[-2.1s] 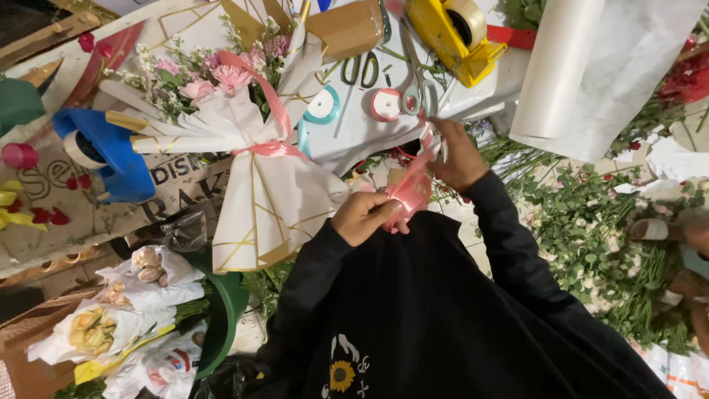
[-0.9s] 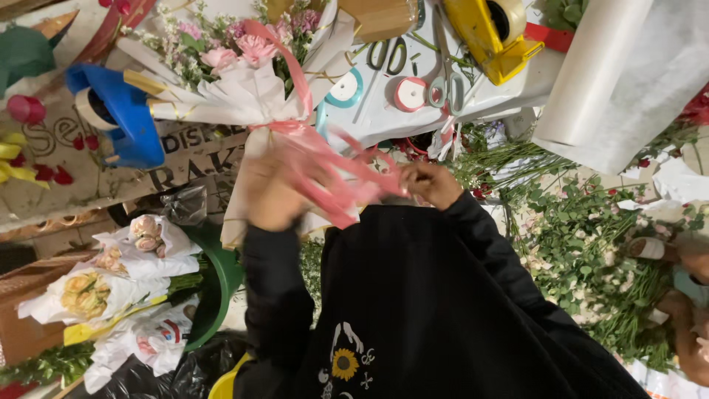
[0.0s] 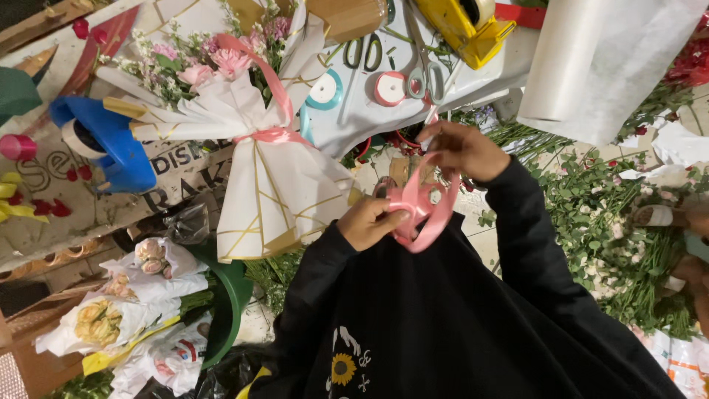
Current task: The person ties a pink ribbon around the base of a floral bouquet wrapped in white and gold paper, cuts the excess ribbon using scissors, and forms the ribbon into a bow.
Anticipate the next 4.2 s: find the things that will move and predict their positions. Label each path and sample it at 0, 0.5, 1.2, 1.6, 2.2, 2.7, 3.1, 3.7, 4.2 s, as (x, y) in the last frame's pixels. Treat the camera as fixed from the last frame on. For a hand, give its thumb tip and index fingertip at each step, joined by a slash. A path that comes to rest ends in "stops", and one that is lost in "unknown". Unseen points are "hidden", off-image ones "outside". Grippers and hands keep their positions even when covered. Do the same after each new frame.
looped pink satin ribbon: (419, 207) (389, 201) (383, 177) (385, 186) (331, 152) (377, 158) (383, 163) (375, 178) (363, 182)
left hand: (414, 213)/(401, 227) (377, 191)/(378, 207) (358, 167)/(366, 173) (381, 185)/(382, 200) (317, 149)/(326, 160) (374, 174)/(380, 182) (403, 177)/(411, 181) (397, 193)/(404, 200) (334, 169)/(347, 167)
right hand: (433, 163)/(421, 140) (387, 185)/(375, 163) (425, 141)/(414, 133) (393, 159)/(388, 126) (413, 181)/(406, 140) (425, 179)/(452, 80) (361, 166)/(356, 135) (366, 186)/(350, 164) (380, 188)/(359, 178)

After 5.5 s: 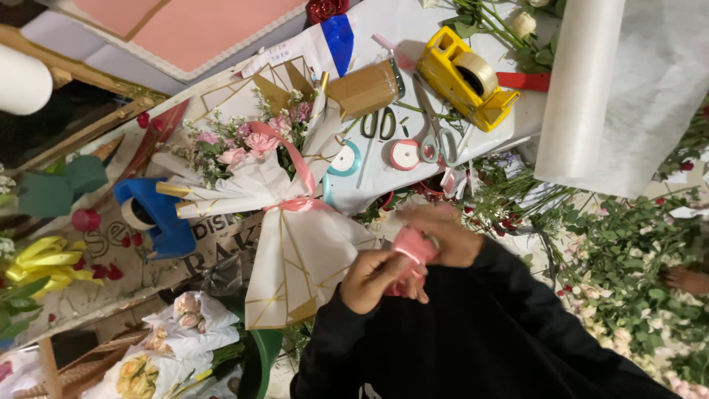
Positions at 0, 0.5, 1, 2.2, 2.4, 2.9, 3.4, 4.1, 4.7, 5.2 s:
looped pink satin ribbon: (411, 255) (274, 216) (422, 244) (397, 229) (393, 235) (381, 224) (383, 214) (399, 215) (383, 192) (341, 237)
left hand: (412, 256)/(416, 288) (211, 207)/(219, 208) (410, 230)/(417, 248) (395, 231)/(389, 222) (393, 235)/(388, 229) (368, 260)/(358, 240) (314, 216)/(303, 204) (281, 368)/(294, 346) (323, 175)/(322, 178) (327, 227)/(300, 177)
right hand: (416, 243)/(412, 224) (422, 238)/(417, 237) (419, 236)/(408, 192) (398, 243)/(388, 230) (395, 265)/(388, 245) (392, 242)/(393, 239) (378, 238)/(372, 243) (393, 241)/(387, 246) (390, 220)/(381, 224) (329, 235)/(327, 239)

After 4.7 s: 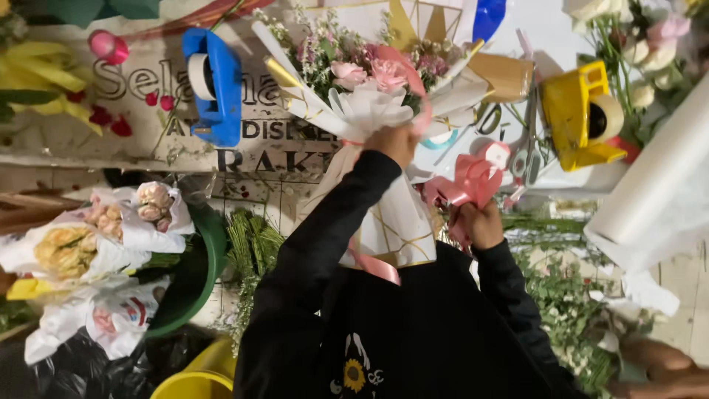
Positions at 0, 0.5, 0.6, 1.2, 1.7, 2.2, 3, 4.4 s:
looped pink satin ribbon: (471, 183) (417, 206) (406, 211) (372, 175) (359, 150) (375, 150) (393, 153) (389, 149)
left hand: (418, 138)/(410, 140) (432, 193)/(451, 134) (434, 234)/(456, 176) (342, 184)/(344, 185) (332, 151)/(324, 141) (370, 157)/(375, 154) (373, 156)/(379, 154) (363, 162)/(364, 157)
right hand: (463, 211)/(453, 211) (412, 199)/(407, 202) (405, 205)/(399, 202) (399, 181)/(386, 171) (384, 153)/(390, 153) (392, 155)/(398, 153) (364, 198)/(356, 220) (384, 158)/(378, 155)

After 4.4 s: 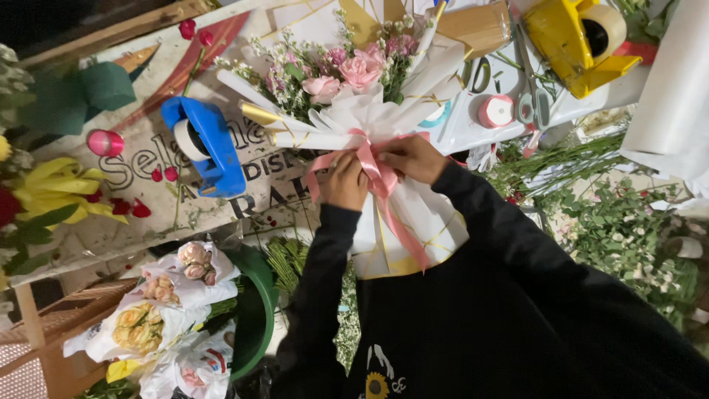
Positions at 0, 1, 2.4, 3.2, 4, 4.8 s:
looped pink satin ribbon: (383, 147) (393, 149) (381, 128) (373, 161) stops
left hand: (364, 168)/(363, 162) (291, 196)/(290, 200) (341, 158)/(344, 169) (372, 182)/(357, 185) (356, 182)/(343, 192) (403, 183)/(402, 188)
right hand: (381, 160)/(375, 159) (455, 132)/(461, 130) (404, 146)/(402, 157) (402, 171)/(394, 171) (417, 156)/(418, 164) (418, 199)/(414, 197)

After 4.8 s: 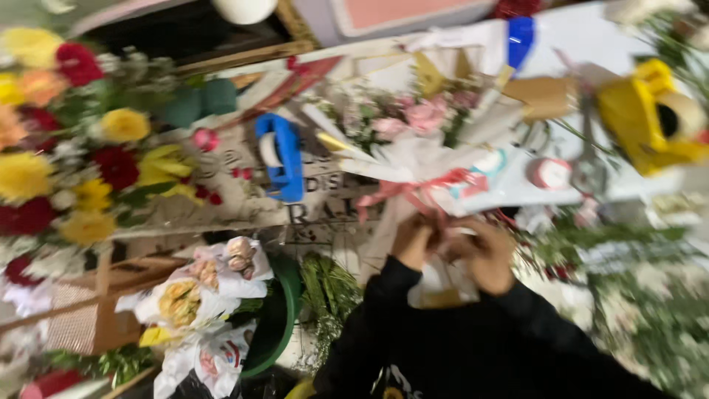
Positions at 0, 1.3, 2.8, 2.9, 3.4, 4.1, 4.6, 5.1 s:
looped pink satin ribbon: (421, 188) (421, 188) (428, 185) (430, 184) (417, 187) (408, 191) (391, 193) (375, 203)
large grey-blue handled scissors: (587, 150) (587, 150) (587, 150) (587, 150) (583, 145) (625, 147) (399, 196) (383, 201)
left hand: (443, 216)/(441, 221) (404, 226)/(402, 229) (368, 225)/(360, 227) (367, 239)/(357, 244) (354, 247)/(355, 254) (332, 253)/(331, 247) (336, 252)/(333, 252) (328, 254)/(329, 253)
right hand: (454, 233)/(451, 230) (444, 221)/(438, 208) (548, 175)/(542, 172) (587, 169)/(593, 172) (596, 181)/(612, 185) (606, 170)/(616, 161) (447, 192)/(424, 172) (447, 186)/(418, 169)

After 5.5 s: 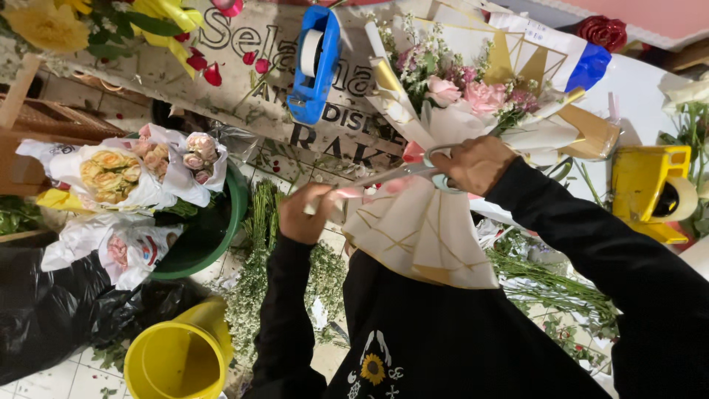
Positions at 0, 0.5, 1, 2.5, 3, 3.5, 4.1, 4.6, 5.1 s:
looped pink satin ribbon: (412, 158) (425, 163) (421, 159) (403, 155) (419, 153) (415, 151) (407, 154) (412, 152) (434, 164)
large grey-blue handled scissors: (412, 170) (442, 144) (449, 169) (395, 169) (413, 175) (400, 177) (398, 172) (414, 164) (451, 193)
short pink ribbon piece: (348, 193) (345, 134) stops
left hand: (330, 191)/(332, 191) (404, 178)/(398, 176) (348, 196)/(354, 192) (333, 195)/(343, 202) (330, 192)/(340, 199) (332, 194)/(342, 201) (328, 191)/(338, 196) (332, 191)/(333, 189) (317, 183)/(312, 180)
right hand: (455, 183)/(445, 161) (474, 176)/(467, 142) (491, 186)/(474, 154) (428, 180)/(425, 161) (442, 200)/(438, 162) (428, 202)/(427, 163) (423, 203)/(424, 158) (432, 199)/(432, 170) (458, 235)/(451, 205)

